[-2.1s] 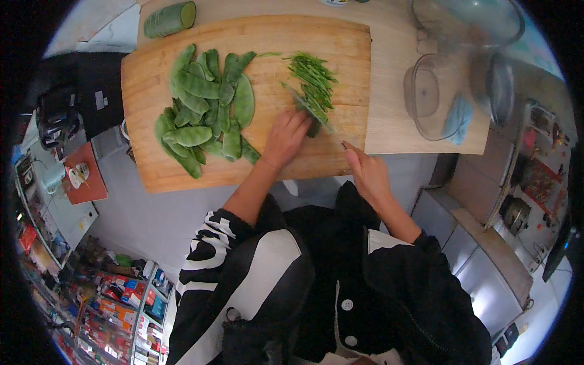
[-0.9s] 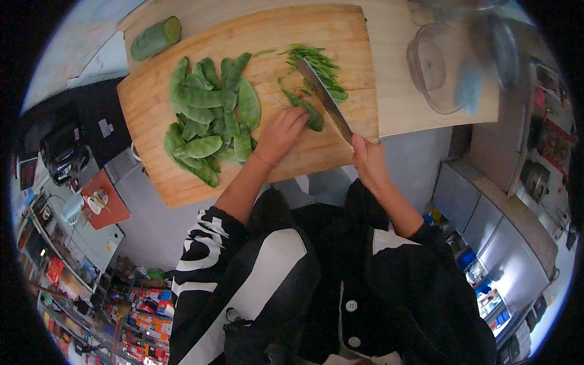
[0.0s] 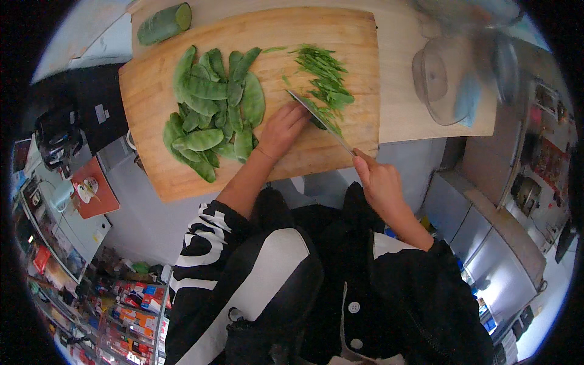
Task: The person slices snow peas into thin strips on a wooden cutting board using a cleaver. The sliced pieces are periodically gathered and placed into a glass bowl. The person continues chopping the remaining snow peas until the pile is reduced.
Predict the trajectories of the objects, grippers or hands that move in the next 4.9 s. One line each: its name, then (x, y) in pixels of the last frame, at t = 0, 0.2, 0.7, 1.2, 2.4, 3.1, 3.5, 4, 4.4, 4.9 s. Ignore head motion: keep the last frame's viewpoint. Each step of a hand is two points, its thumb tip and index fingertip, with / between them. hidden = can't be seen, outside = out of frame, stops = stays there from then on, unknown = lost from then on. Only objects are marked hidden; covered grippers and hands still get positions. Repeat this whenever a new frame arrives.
steel cleaver with wooden handle: (324, 124) (313, 99) (312, 103) (325, 122) (316, 109) (325, 94) (311, 110) (319, 118) (320, 120) (311, 108)
right hand: (355, 160)/(357, 155) (340, 134)/(341, 128) (336, 131)/(338, 125) (354, 155)/(353, 152) (343, 145)/(344, 145) (347, 128)/(346, 147) (338, 145)/(343, 148) (349, 150)/(351, 160) (351, 149)/(350, 152) (338, 141)/(342, 150)

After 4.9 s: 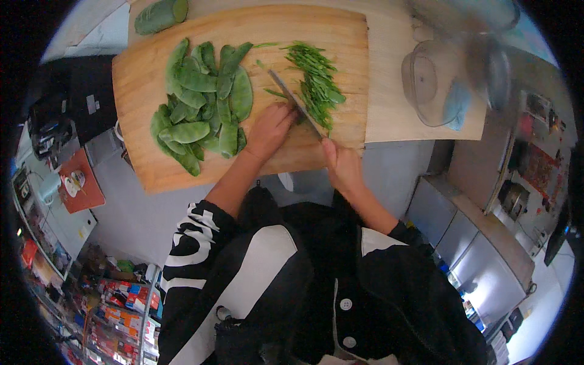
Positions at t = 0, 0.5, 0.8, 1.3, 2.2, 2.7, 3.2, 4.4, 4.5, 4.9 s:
steel cleaver with wooden handle: (298, 106) (324, 116) (372, 104) (377, 113) (348, 116) (324, 133) (334, 133) (305, 115) (318, 108) (304, 116)
few wide snow pea pieces: hidden (334, 96) (333, 96) (323, 88) (286, 107) (275, 118) (279, 115) (282, 113) stops
left hand: (292, 124)/(295, 113) (291, 101)/(291, 91) (325, 105)/(326, 90) (322, 93)/(328, 86) (277, 116)/(291, 105) (268, 119)/(273, 101) (274, 103)/(276, 94) (274, 134)/(279, 117) (276, 132)/(281, 116) (277, 128)/(280, 114)
right hand: (325, 139)/(328, 149) (351, 151)/(346, 163) (391, 149)/(371, 175) (395, 156)/(375, 179) (375, 150)/(366, 177) (357, 158)/(353, 171) (362, 164)/(355, 183) (338, 145)/(339, 150) (344, 140)/(341, 153) (335, 147)/(337, 148)

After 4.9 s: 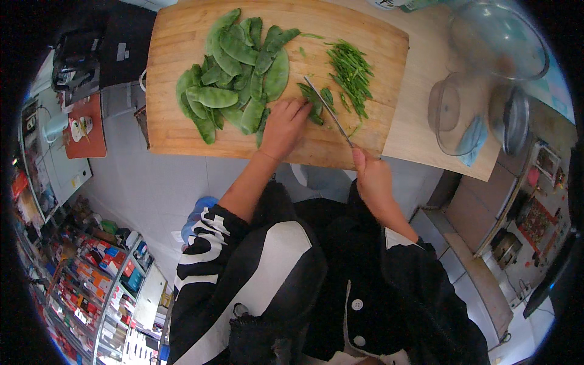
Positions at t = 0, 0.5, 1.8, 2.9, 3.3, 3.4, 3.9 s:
steel cleaver with wooden handle: (330, 113) (337, 117) (334, 117) (334, 121) (341, 100) (328, 115) (328, 113)
left hand: (302, 119)/(309, 105) (302, 130)/(310, 119) (304, 115)/(314, 105) (307, 118)/(313, 110) stops
right hand: (354, 149)/(354, 153) (365, 149)/(361, 156) (362, 151)/(359, 155) (358, 158)/(356, 155) (357, 139)/(353, 141) (355, 151)/(354, 153) (357, 149)/(354, 163)

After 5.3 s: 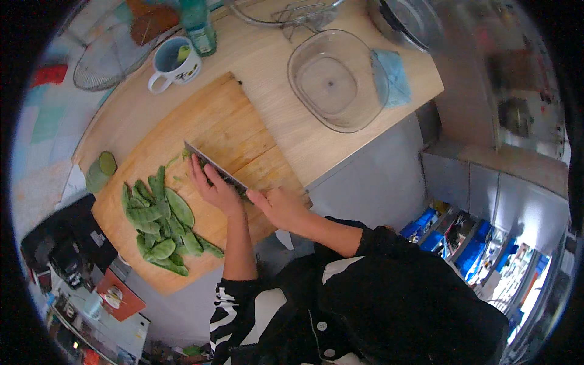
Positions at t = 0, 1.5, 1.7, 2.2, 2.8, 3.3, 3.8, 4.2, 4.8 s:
steel cleaver with wooden handle: (220, 170) (389, 74) (410, 78) (289, 166) (277, 181) (277, 178) (270, 165) (255, 163) (271, 155)
pile of thin snow pea strips: (212, 172) (348, 88) (326, 86) stops
blemished snow pea pod: hidden hidden hidden (158, 191) (158, 191) (149, 176) (93, 287) (94, 322) (205, 139)
left hand: (209, 165)/(197, 154) (342, 41)/(364, 55) (359, 81)/(359, 78) (197, 165)/(183, 155) (185, 225)/(177, 219) (160, 184)/(153, 183) (109, 281)/(99, 263) (111, 311)/(98, 299) (215, 151)/(211, 148)
right hand: (251, 193)/(263, 203) (417, 99)/(392, 112) (435, 103)/(409, 113) (327, 180)/(323, 213) (305, 210)/(313, 233) (306, 204)/(313, 228) (303, 184)/(311, 206) (291, 177)/(305, 196) (305, 177)/(315, 199)

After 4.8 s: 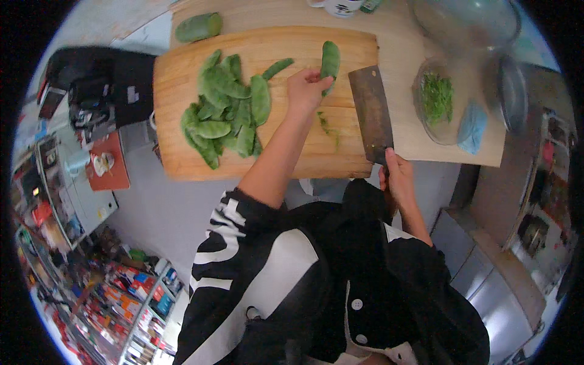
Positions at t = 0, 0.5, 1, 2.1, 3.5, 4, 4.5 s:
steel cleaver with wooden handle: (371, 114) (364, 114) (360, 111) (357, 116) (375, 159) (380, 121) (326, 63)
blemished snow pea pod: (329, 64) (345, 71) stops
left hand: (328, 80)/(324, 75) (327, 78)/(327, 66) (327, 85)/(329, 74) (336, 90)/(339, 76) (377, 105)/(374, 114) (239, 131)/(245, 131) (230, 290)/(230, 291)
right hand: (388, 148)/(381, 171) (386, 148)/(374, 168) (376, 144)/(376, 151) (369, 148)/(367, 162) (386, 206)/(401, 185) (401, 162)/(393, 166) (380, 75)/(388, 102)

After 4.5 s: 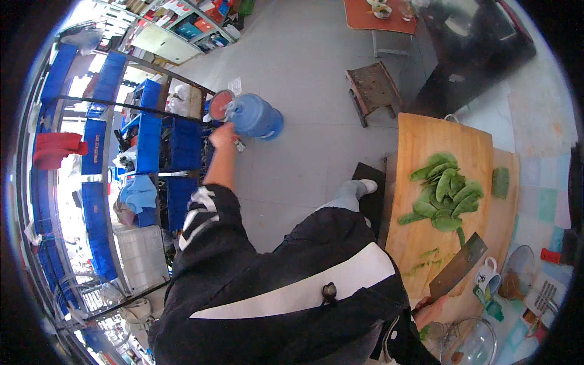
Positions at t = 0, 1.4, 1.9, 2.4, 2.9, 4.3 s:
steel cleaver with wooden handle: (458, 266) (417, 282) (409, 282) (406, 278) (404, 280) (410, 293)
handful of whole snow pea pods: hidden (467, 194) (467, 175) (465, 184) (470, 171) (457, 243)
left hand: (233, 128)/(232, 128) (451, 208)/(464, 204) (474, 173)/(470, 176) (466, 188)/(472, 175) (465, 171)/(475, 173) (446, 244)/(458, 230)
right hand: (448, 298)/(429, 302) (394, 294)/(383, 288) (385, 296)/(375, 290) (384, 296)/(371, 293) (381, 295)/(370, 290) (387, 305)/(382, 299)

